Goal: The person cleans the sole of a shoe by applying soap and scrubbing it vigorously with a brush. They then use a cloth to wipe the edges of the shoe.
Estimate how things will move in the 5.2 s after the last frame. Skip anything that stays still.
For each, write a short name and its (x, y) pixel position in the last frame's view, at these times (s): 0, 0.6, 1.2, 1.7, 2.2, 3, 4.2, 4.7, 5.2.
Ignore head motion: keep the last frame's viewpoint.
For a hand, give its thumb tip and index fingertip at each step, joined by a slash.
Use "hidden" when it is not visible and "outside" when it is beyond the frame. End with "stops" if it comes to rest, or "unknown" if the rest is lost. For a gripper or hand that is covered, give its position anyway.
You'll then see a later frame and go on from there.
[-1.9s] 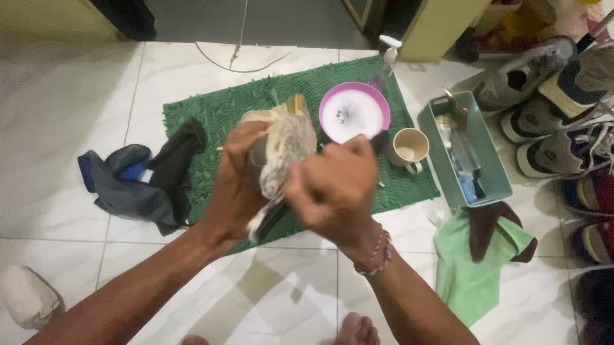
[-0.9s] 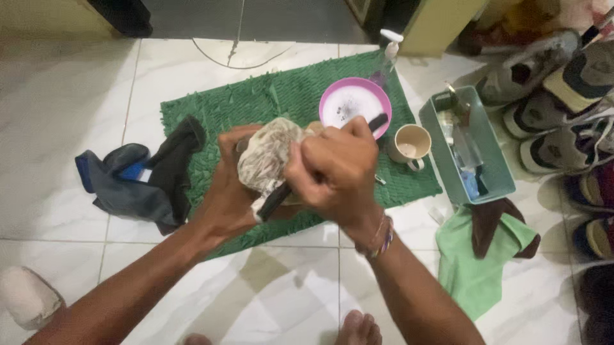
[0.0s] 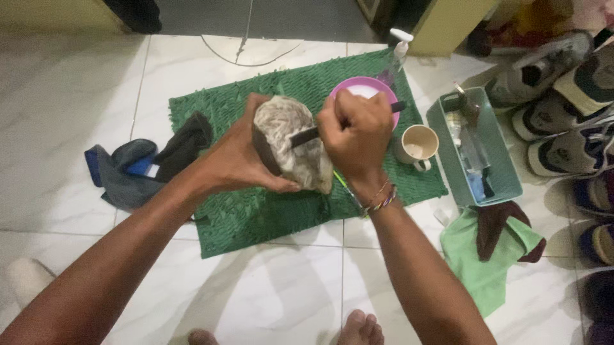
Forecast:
beige sneaker: (291, 146) (276, 158) (274, 150) (263, 154) (269, 159) (268, 163) (276, 182) (278, 179) (276, 175)
black scrubbing brush: (345, 123) (320, 157) (329, 134) (315, 141) (325, 134) (336, 134) (316, 124) (322, 130) (317, 135)
left hand: (294, 192)/(279, 107) (288, 212)/(295, 123) (299, 194)/(258, 121) (289, 195)/(244, 126) (283, 200)/(252, 127) (275, 206)/(256, 133) (264, 221)/(273, 133) (266, 215)/(284, 133) (260, 207)/(271, 122)
right hand: (315, 111)/(328, 133) (311, 121)/(325, 143) (315, 112)/(327, 139) (300, 122)/(313, 145) (311, 114)/(323, 139) (318, 121)/(327, 146) (294, 107)/(311, 128) (300, 111)/(316, 132) (295, 121)/(311, 139)

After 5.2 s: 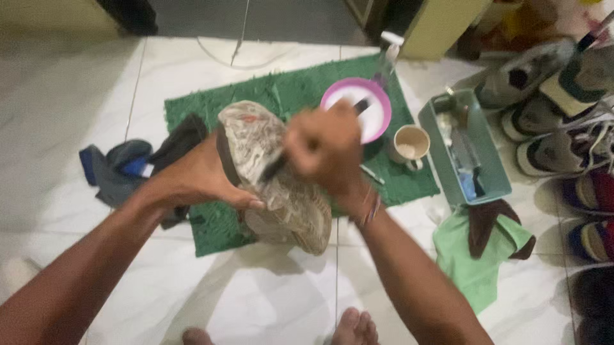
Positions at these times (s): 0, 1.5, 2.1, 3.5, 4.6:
beige sneaker: (273, 179) (266, 179) (261, 168) (251, 160) (245, 160)
black scrubbing brush: (314, 141) (319, 149) (310, 174) (337, 145) (320, 176)
left hand: (258, 212)/(269, 128) (245, 212)/(255, 127) (244, 200)/(233, 98) (217, 166)/(233, 103) (197, 176)/(234, 103)
right hand: (292, 127)/(309, 144) (298, 136)/(313, 157) (289, 161)/(311, 177) (303, 154)/(312, 163) (310, 158)/(316, 164)

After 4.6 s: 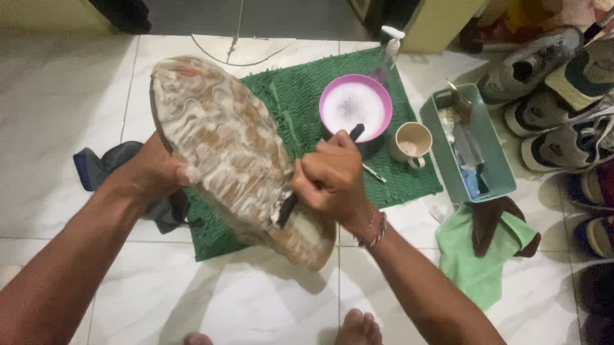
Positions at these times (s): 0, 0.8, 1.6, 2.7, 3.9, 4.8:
beige sneaker: (242, 161) (251, 190) (252, 192) (257, 140) (263, 139) (229, 106)
black scrubbing brush: (319, 176) (334, 142) (328, 123) (309, 192) (330, 155) (364, 126)
left hand: (191, 179)/(229, 101) (207, 203)/(239, 125) (215, 240)/(260, 159) (247, 184)/(256, 183) (242, 194)/(244, 212) (254, 127)/(180, 74)
right hand: (309, 158)/(316, 164) (314, 126)/(335, 148) (308, 120)/(323, 139) (309, 151)/(309, 156) (315, 140)/(319, 158) (369, 121)/(370, 121)

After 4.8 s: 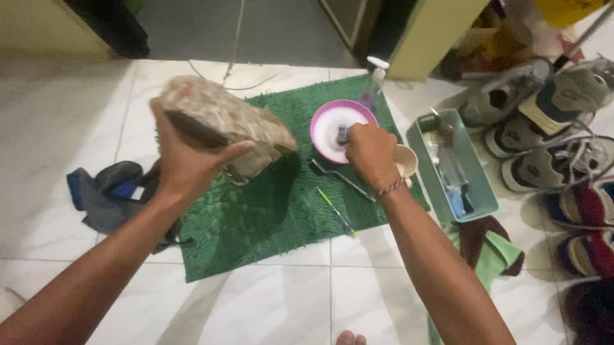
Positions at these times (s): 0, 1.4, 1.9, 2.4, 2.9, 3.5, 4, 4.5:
beige sneaker: (228, 125) (238, 132) (240, 164) (241, 157) stops
black scrubbing brush: (357, 143) (345, 186) (333, 190) (342, 204) stops
black cloth: (153, 182) (153, 182) (153, 182) (124, 190) (137, 163) (275, 120) (195, 197) (209, 214)
left hand: (251, 144)/(182, 95) (265, 154)/(240, 124) (229, 234)/(237, 195) (116, 159)/(120, 173) (119, 94)/(137, 107) (274, 157)/(246, 106) (172, 156)/(183, 164) (219, 112)/(199, 123)
right hand: (361, 137)/(362, 137) (341, 188)/(345, 189) (297, 178)/(296, 167) (193, 164)/(186, 155) (157, 179)/(147, 156) (277, 96)/(275, 108) (269, 190)/(261, 173) (398, 175)/(421, 165)

